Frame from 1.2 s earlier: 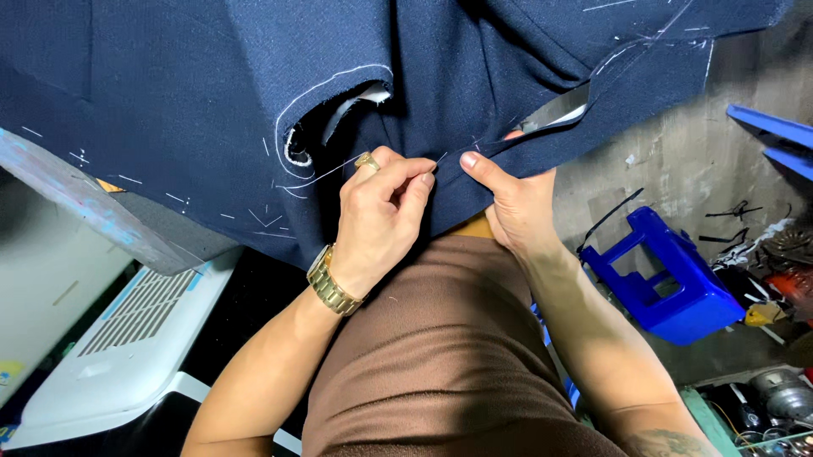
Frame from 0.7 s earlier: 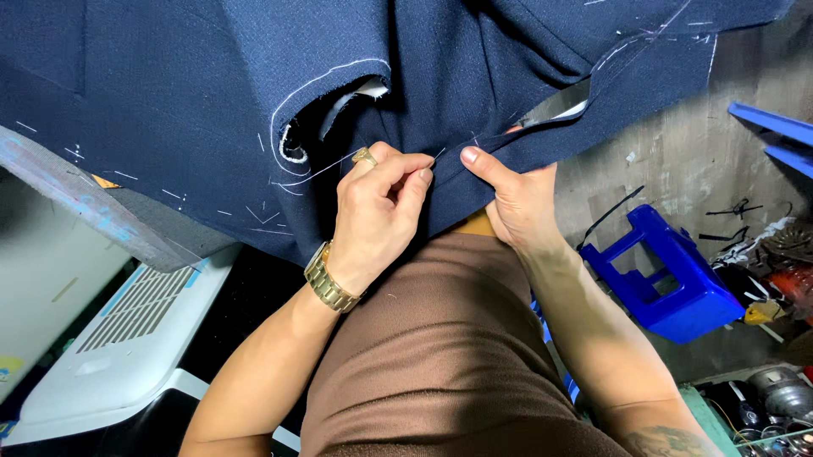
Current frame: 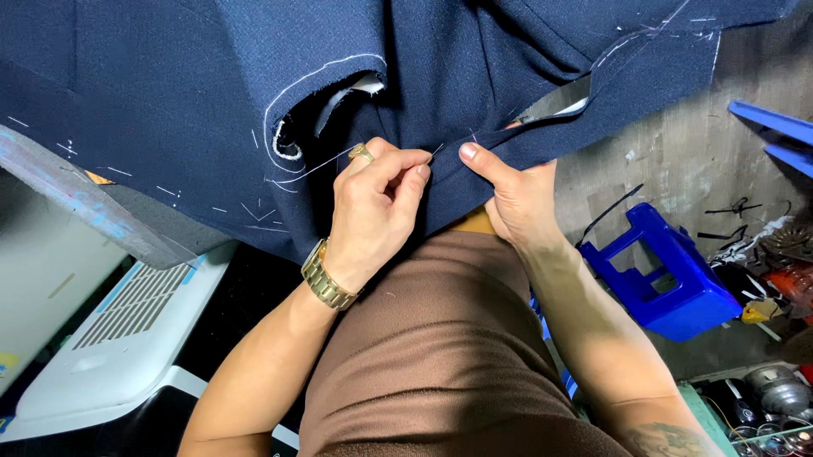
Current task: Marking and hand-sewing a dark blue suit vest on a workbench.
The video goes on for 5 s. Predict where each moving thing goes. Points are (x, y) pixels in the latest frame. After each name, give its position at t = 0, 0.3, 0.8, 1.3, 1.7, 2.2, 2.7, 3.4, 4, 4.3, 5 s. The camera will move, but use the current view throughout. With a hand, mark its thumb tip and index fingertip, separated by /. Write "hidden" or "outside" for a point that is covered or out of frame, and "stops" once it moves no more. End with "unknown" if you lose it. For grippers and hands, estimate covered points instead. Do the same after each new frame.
sewing needle with white thread: (436, 151) (436, 150) (445, 151) (444, 149) (445, 152) (444, 154) (446, 156) (449, 154) (457, 148) (456, 155) (456, 160)
left hand: (420, 166)/(430, 160) (421, 166)/(430, 160) (431, 166)/(438, 162) (430, 166)/(436, 160) (431, 166)/(437, 164) (430, 170)/(437, 170) (432, 169)/(439, 170) (436, 166)/(443, 164) (447, 154)/(450, 155) (443, 162)/(447, 161) (442, 166)/(451, 165)
right hand: (465, 138)/(498, 122) (467, 140)/(498, 126) (466, 138)/(497, 122) (467, 141)/(497, 126) (472, 140)/(501, 127) (470, 140)/(499, 128) (467, 144)/(499, 135) (463, 146)/(502, 132) (451, 154)/(509, 122) (469, 139)/(516, 99) (480, 142)/(498, 112)

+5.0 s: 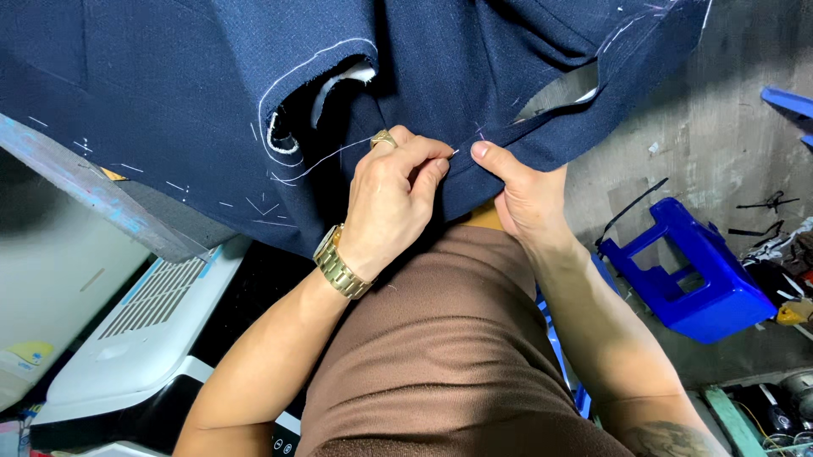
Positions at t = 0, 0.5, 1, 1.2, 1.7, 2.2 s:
left hand: (441, 159)/(449, 157) (440, 159)/(445, 159) (440, 158)/(446, 157) (439, 156)/(446, 157) (445, 155)/(453, 155) (457, 153)/(459, 155)
right hand: (480, 134)/(499, 102) (481, 130)/(499, 97) (483, 128)/(501, 95) (481, 131)/(501, 97) (480, 127)/(497, 93) (478, 140)/(496, 122)

